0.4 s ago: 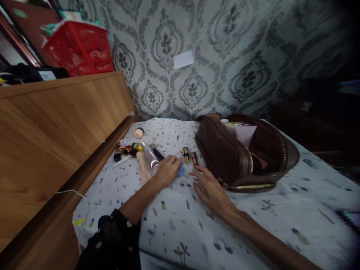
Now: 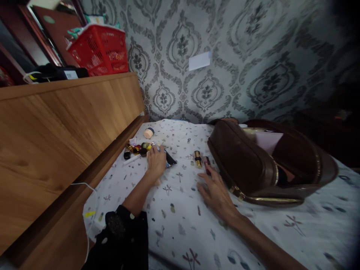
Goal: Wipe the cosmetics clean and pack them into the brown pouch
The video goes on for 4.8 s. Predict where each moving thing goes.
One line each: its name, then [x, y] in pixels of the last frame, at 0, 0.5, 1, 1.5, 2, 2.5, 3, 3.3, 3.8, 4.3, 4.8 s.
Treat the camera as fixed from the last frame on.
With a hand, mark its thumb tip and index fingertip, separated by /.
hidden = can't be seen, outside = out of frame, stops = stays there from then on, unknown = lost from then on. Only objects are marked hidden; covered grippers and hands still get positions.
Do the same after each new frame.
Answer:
blue cloth: [183, 169] [173, 163] [152, 155] [166, 160] [165, 161] [150, 185] [144, 162] [130, 164] [127, 162] [129, 167] [139, 168]
foundation bottle with black cap: [127, 154] [127, 154] [127, 154] [127, 154] [127, 154] [127, 154] [127, 154] [131, 154] [135, 155] [137, 161] [144, 161]
shiny rose-silver tube: [155, 151] [176, 154] stops
beige cream tube: [153, 169] [153, 169] [153, 169] [153, 169] [153, 169] [161, 176] [163, 164] stops
slim white cosmetic stick: [132, 160] [132, 160] [132, 160] [132, 160] [132, 160] [132, 160] hidden hidden hidden [139, 169] [144, 176]
small black tube: [170, 159] [186, 159] stops
amber bottle with yellow cap: [142, 148] [142, 148] [145, 148] [149, 149] [159, 149] stops
left hand: [163, 153]/[161, 148] [176, 157]/[178, 155] [147, 148]/[148, 147] [164, 153]/[166, 151] [166, 152]/[166, 151] [161, 176]/[154, 173] [143, 154]/[142, 151] [130, 154]/[125, 152] [133, 160]/[132, 155] [138, 157]/[134, 162] [147, 162]/[144, 160]

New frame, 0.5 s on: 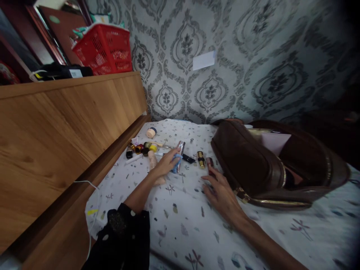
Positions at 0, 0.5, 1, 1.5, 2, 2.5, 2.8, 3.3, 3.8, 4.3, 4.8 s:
blue cloth: [176, 163] [154, 154] [168, 160] [168, 161] [152, 184] [146, 161] [132, 163] [129, 161] [132, 166] [141, 167] [145, 170]
foundation bottle with black cap: [129, 153] [129, 153] [129, 153] [129, 153] [129, 153] [130, 152] [133, 153] [137, 155] [139, 160] [146, 161] [151, 159]
beige cream tube: [156, 169] [156, 169] [156, 169] [156, 169] [163, 175] [166, 164] stops
slim white cosmetic stick: [134, 159] [134, 159] [134, 159] [134, 159] [134, 159] hidden hidden hidden [141, 168] [146, 175] [150, 177]
amber bottle with yellow cap: [147, 147] [149, 148] [151, 148] [162, 148] stops
left hand: [179, 157]/[181, 155] [150, 147]/[151, 147] [167, 152]/[169, 151] [169, 152]/[169, 151] [163, 176]/[156, 172] [146, 153]/[145, 150] [133, 152]/[127, 151] [135, 159]/[134, 154] [140, 156]/[137, 161] [149, 162]/[146, 159] [153, 161]/[148, 163]

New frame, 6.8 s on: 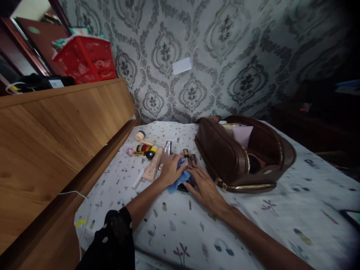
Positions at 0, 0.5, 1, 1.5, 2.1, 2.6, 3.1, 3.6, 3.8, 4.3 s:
blue cloth: [179, 178] [178, 180] [174, 178] [189, 172] [177, 182] [176, 181] [181, 188] [178, 187] [176, 180] [180, 186]
foundation bottle with black cap: [186, 184] [186, 185] [187, 181] [194, 178] [192, 172] [190, 174] [192, 196] [190, 188] [189, 184] [191, 183]
left hand: [187, 163]/[186, 160] [185, 165]/[185, 164] [178, 160]/[179, 160] [190, 169]/[191, 168] [182, 166]/[182, 173] [181, 166]/[183, 170] [189, 178]/[192, 173] [181, 165]/[180, 173] [175, 159]/[177, 168] [187, 173]/[185, 169]
right hand: [185, 181]/[184, 171] [181, 187]/[188, 178] [187, 184]/[187, 179] [189, 179]/[187, 174] [190, 174]/[193, 164] [184, 179]/[185, 171] [187, 178]/[185, 188] [181, 187]/[182, 184] [182, 184]/[183, 182] [189, 174]/[186, 179]

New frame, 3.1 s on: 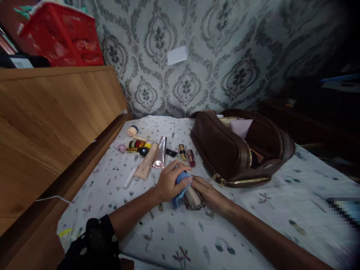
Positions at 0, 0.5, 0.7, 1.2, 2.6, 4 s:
blue cloth: [180, 187] [176, 186] [173, 178] [178, 185] [177, 182] [181, 186]
foundation bottle with black cap: [192, 196] [189, 186] [188, 182] [190, 181] [187, 179] [193, 189]
left hand: [189, 176]/[191, 170] [179, 162]/[177, 171] [172, 156]/[174, 165] [185, 170]/[182, 166] [183, 168]/[181, 165] [181, 166]/[183, 170]
right hand: [186, 176]/[183, 186] [180, 187]/[180, 182] [182, 183]/[180, 181] [188, 172]/[184, 176] [185, 177]/[180, 165] [194, 185]/[186, 184]

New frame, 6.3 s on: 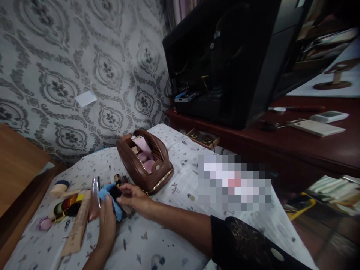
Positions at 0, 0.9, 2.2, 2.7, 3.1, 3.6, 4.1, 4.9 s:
blue cloth: hidden [112, 212] [118, 218] [111, 227] [119, 222] [117, 226] [115, 226] [138, 202]
foundation bottle with black cap: [120, 198] [115, 199] [115, 193] [115, 199] [117, 197] [119, 193] [122, 195] [155, 174]
right hand: [114, 201]/[117, 192] [113, 207]/[112, 195] [113, 199]/[117, 192] [106, 201]/[115, 193] [105, 204]/[119, 188] [116, 181]/[117, 186] [112, 194]/[119, 185] [151, 175]/[151, 162]

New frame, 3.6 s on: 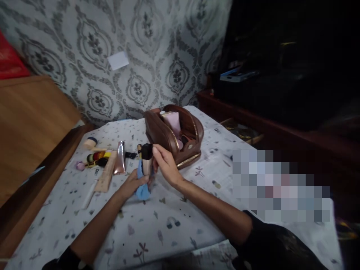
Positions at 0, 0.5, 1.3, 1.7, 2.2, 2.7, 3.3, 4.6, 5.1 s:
blue cloth: [142, 186] [141, 185] [170, 172] [186, 169] [188, 171] [188, 171] [188, 172] [182, 164] [179, 169]
foundation bottle with black cap: [147, 160] [150, 163] [197, 151] [204, 125] [190, 137] [189, 140] [186, 142] [190, 138] [190, 138]
left hand: [149, 177]/[150, 177] [145, 176]/[149, 178] [183, 168]/[180, 149] [181, 172]/[187, 154] [184, 173]/[189, 155] [179, 172]/[189, 153] [180, 171]/[188, 155] [174, 156]/[184, 150] [173, 163]/[181, 150]
right hand: [151, 148]/[148, 153] [148, 159]/[152, 153] [200, 149]/[200, 136] [202, 121]/[207, 112] [188, 139]/[184, 127] [190, 140]/[179, 139] [191, 140]/[181, 137] unknown

